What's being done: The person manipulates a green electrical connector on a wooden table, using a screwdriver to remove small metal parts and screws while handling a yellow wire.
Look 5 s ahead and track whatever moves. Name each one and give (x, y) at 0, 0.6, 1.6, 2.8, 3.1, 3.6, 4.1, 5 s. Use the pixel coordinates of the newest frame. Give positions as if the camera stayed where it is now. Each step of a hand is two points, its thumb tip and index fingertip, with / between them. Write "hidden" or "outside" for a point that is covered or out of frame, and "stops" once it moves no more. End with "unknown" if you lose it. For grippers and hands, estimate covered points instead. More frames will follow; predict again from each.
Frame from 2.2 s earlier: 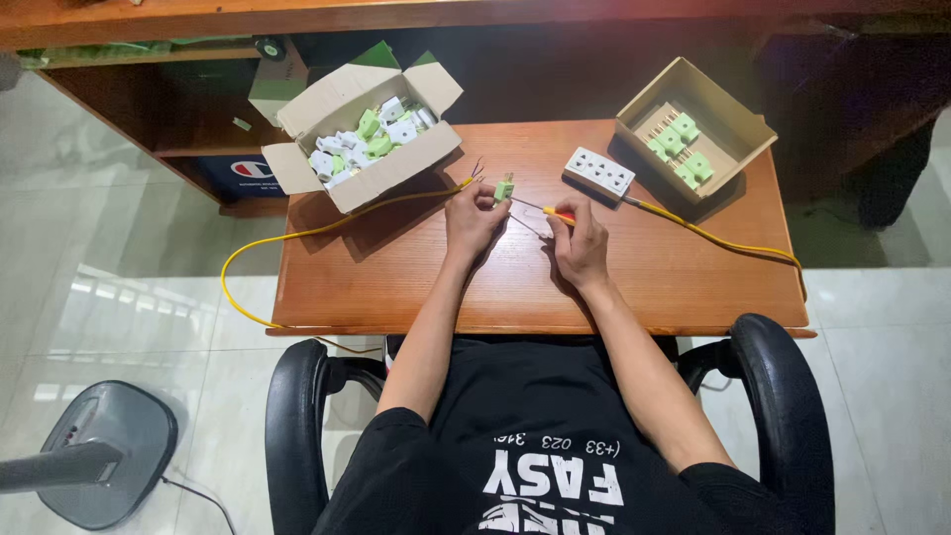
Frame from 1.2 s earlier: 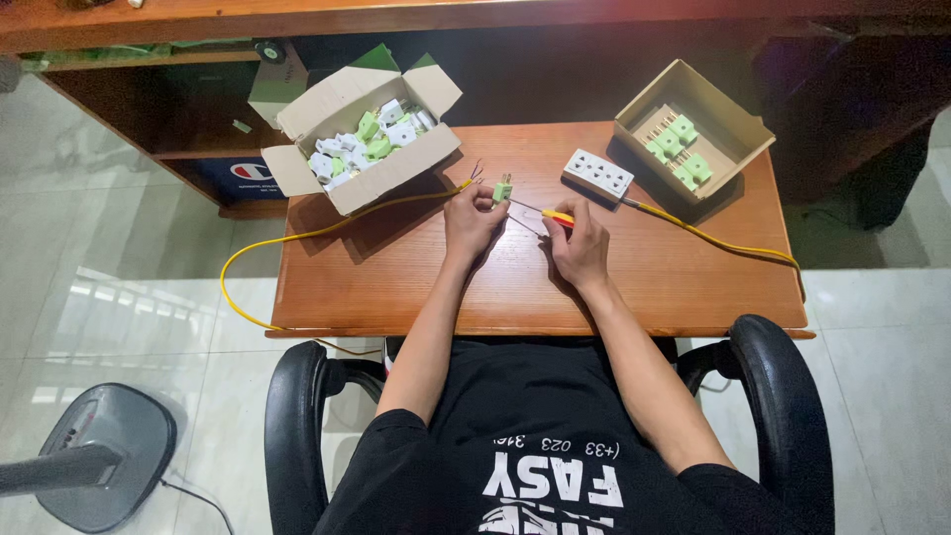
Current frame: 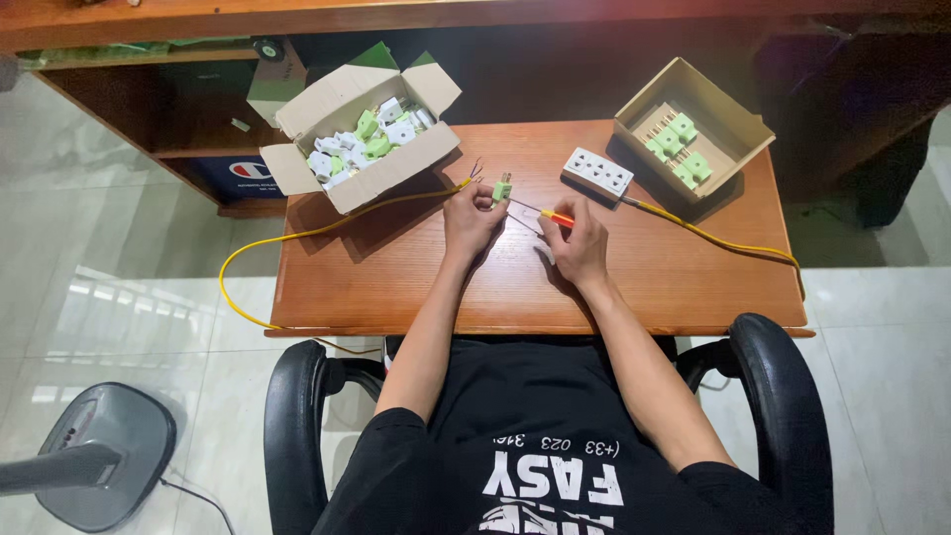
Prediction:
red and yellow screwdriver: (547, 213) (549, 213) (550, 220) (523, 187) stops
green two-pin plug: (501, 190) (501, 192) (502, 192) (501, 182) (503, 187) (516, 203) (580, 161) (717, 141)
right hand: (536, 217)/(559, 210) (542, 213)/(559, 213) (542, 216)/(551, 215) (524, 201)/(526, 192) (524, 203)/(528, 188) (515, 217)/(521, 191) (578, 174)/(597, 173) (712, 148)/(739, 138)

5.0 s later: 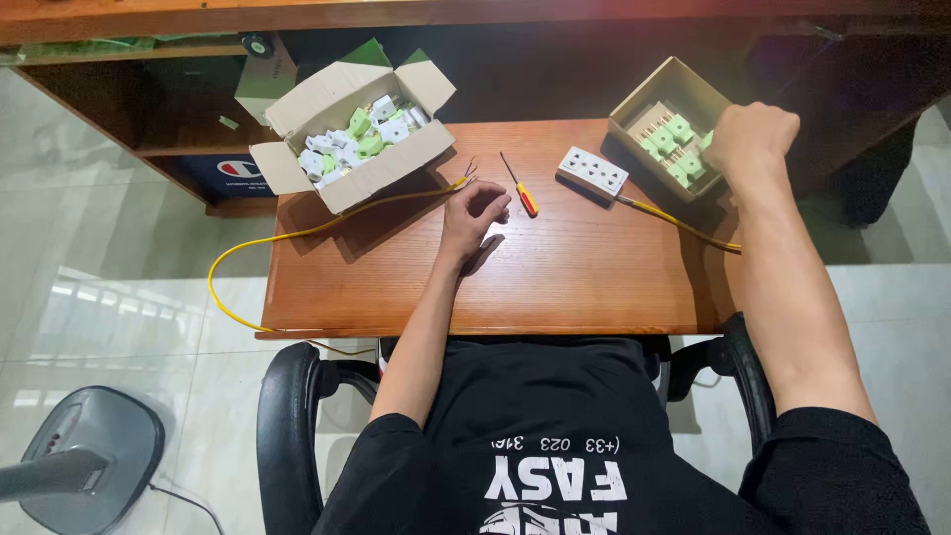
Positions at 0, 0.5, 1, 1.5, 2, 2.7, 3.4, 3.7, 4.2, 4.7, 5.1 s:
red and yellow screwdriver: (522, 189) (522, 189) (522, 189) (522, 189) (522, 189) (522, 189) (519, 190) (518, 192) (518, 191) (524, 192) (546, 210)
green two-pin plug: hidden hidden hidden hidden hidden hidden (395, 79) (477, 152) (494, 190) stops
left hand: (509, 198)/(505, 198) (509, 198)/(506, 197) (509, 199)/(506, 197) (512, 199)/(507, 189) (447, 164)/(440, 150) (356, 131)/(359, 127) (403, 83)/(398, 66) (491, 167)/(487, 153) (506, 201)/(498, 185) (506, 207)/(499, 200) (498, 201)/(489, 195)
right hand: (704, 148)/(730, 138) (720, 144)/(725, 135) (715, 141)/(716, 135) (704, 131)/(719, 139) (585, 187)/(584, 180) (509, 225)/(509, 194) (513, 227)/(515, 197) (516, 225)/(514, 202) (515, 224)/(514, 202) (524, 220)/(522, 205) (570, 204)/(563, 201)

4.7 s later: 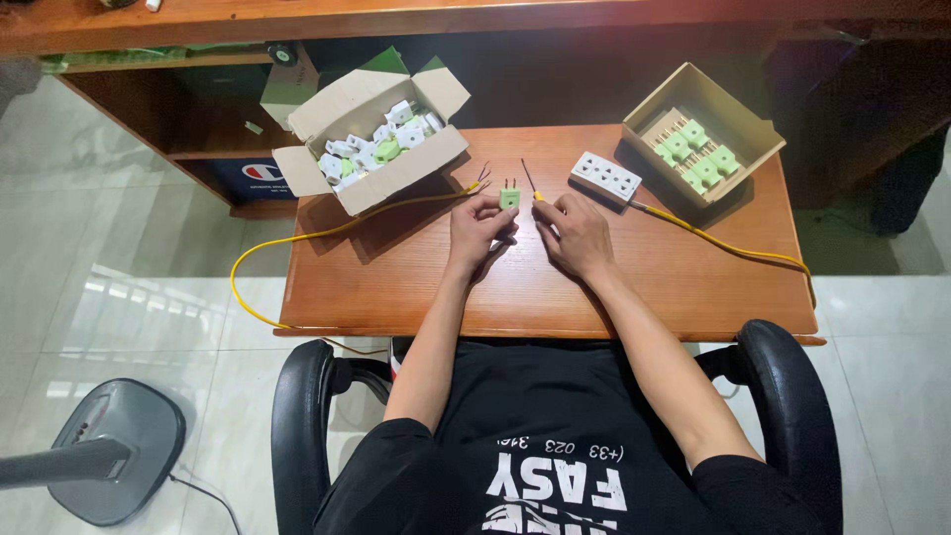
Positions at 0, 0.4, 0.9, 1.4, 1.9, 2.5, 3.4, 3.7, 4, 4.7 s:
red and yellow screwdriver: (536, 195) (558, 213) (562, 216) (554, 218) (556, 219) (562, 217) (560, 225) stops
right hand: (536, 223)/(534, 207) (582, 207)/(576, 204) (582, 230)/(579, 213) (569, 237)/(569, 215) (571, 238)/(572, 215) (580, 233)/(581, 215) (562, 227)/(569, 223) (563, 225)/(568, 225) (565, 227)/(567, 221) (557, 227)/(568, 227)

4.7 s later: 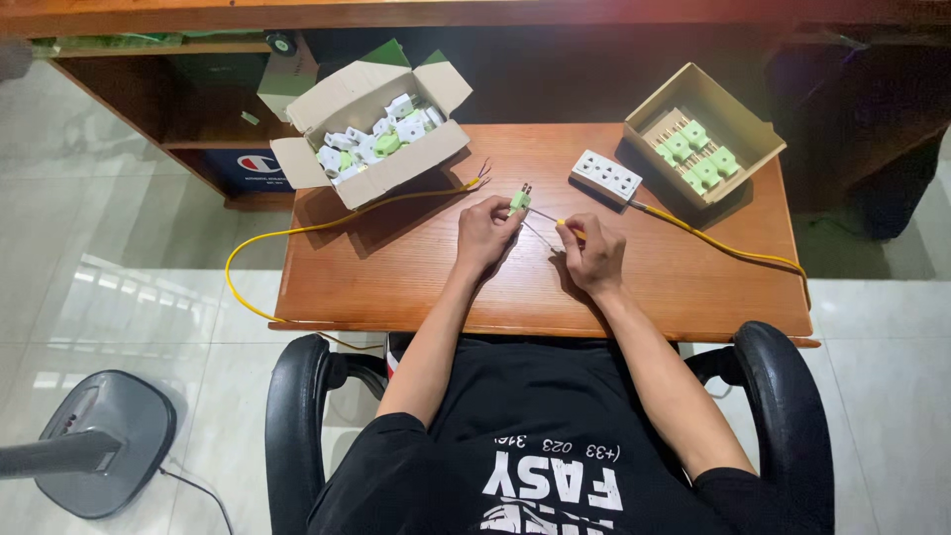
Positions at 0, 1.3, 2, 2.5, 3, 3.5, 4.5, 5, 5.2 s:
red and yellow screwdriver: (562, 223) (552, 209) (554, 204) (549, 199) stops
right hand: (557, 225)/(568, 225) (553, 198)/(555, 204) (547, 204)/(558, 193) (553, 197)/(549, 178) (539, 206)/(541, 177) (551, 211)/(536, 177) (553, 214)/(540, 167) (535, 214)/(540, 169) (545, 206)/(535, 175)

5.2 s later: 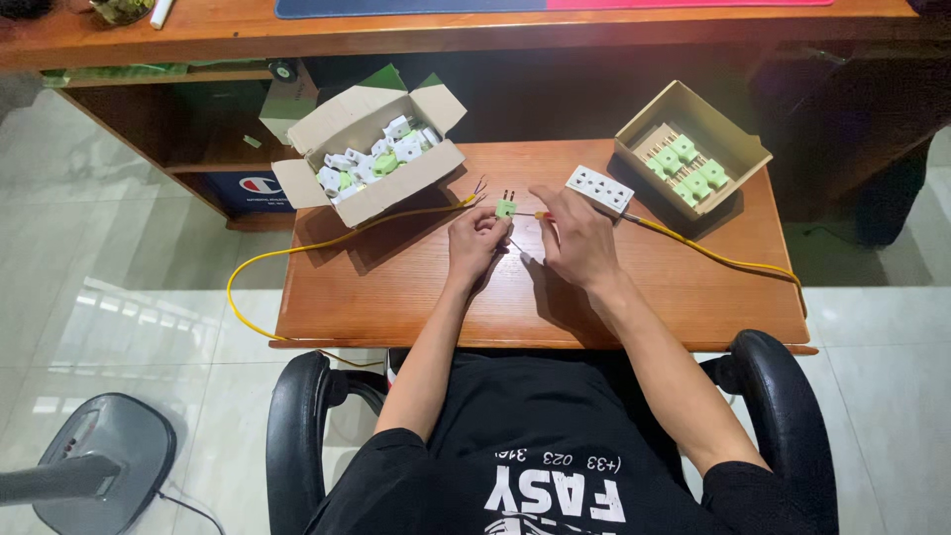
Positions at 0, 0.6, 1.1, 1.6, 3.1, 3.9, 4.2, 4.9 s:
green two-pin plug: (505, 210) (505, 208) (506, 208) (509, 201) (479, 189) (444, 219) (470, 226) (506, 238)
left hand: (506, 218)/(502, 209) (507, 217)/(503, 209) (506, 218)/(502, 209) (514, 212)/(508, 201) (469, 192)/(467, 183) (429, 215)/(435, 209) (458, 222)/(460, 214) (499, 231)/(497, 226)
right hand: (540, 220)/(529, 190) (540, 215)/(533, 202) (530, 227)/(530, 194) (544, 226)/(539, 212) (507, 282)/(502, 257) (449, 279)/(454, 225) (472, 263)/(485, 210) (518, 241)/(512, 214)

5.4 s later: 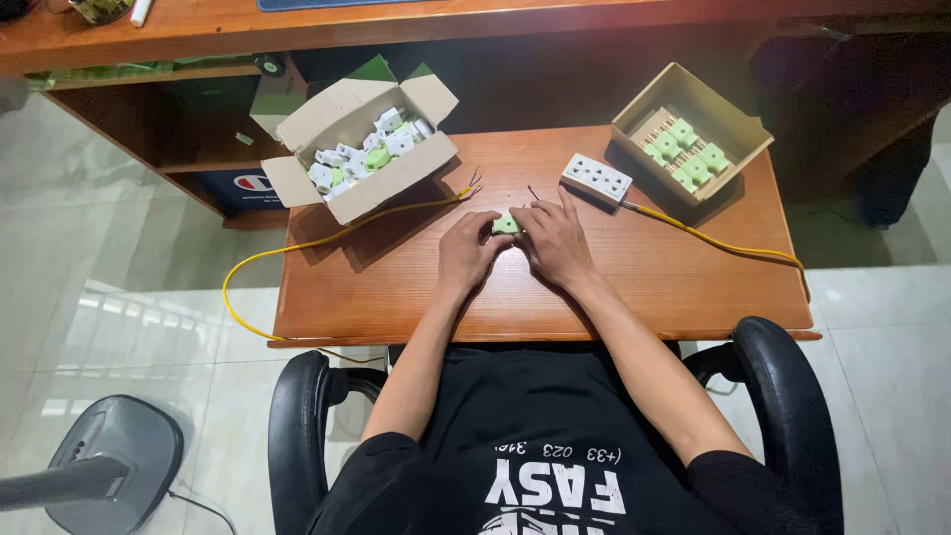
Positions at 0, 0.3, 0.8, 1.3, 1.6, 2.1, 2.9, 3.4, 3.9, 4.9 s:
red and yellow screwdriver: (535, 196) (535, 196) (535, 196) (535, 196) (535, 196) (535, 196) (535, 196) (535, 196) (535, 196) (529, 254)
green two-pin plug: (505, 224) (509, 227) (503, 239) (500, 234) (500, 240) stops
left hand: (513, 236)/(501, 216) (502, 232)/(498, 222) (484, 219)/(483, 207) (506, 242)/(504, 218) (504, 240)/(506, 227) (506, 241)/(509, 236) (511, 247)/(515, 234) (510, 243)/(512, 235) (511, 243)/(513, 231) (502, 236)/(506, 224)
right hand: (509, 236)/(509, 209) (516, 233)/(515, 200) (518, 232)/(511, 207) (513, 234)/(507, 222) (513, 236)/(511, 226) (514, 237)/(506, 224) (516, 246)/(511, 229) (518, 241)/(508, 225) (516, 242)/(509, 222) (534, 238)/(534, 230)

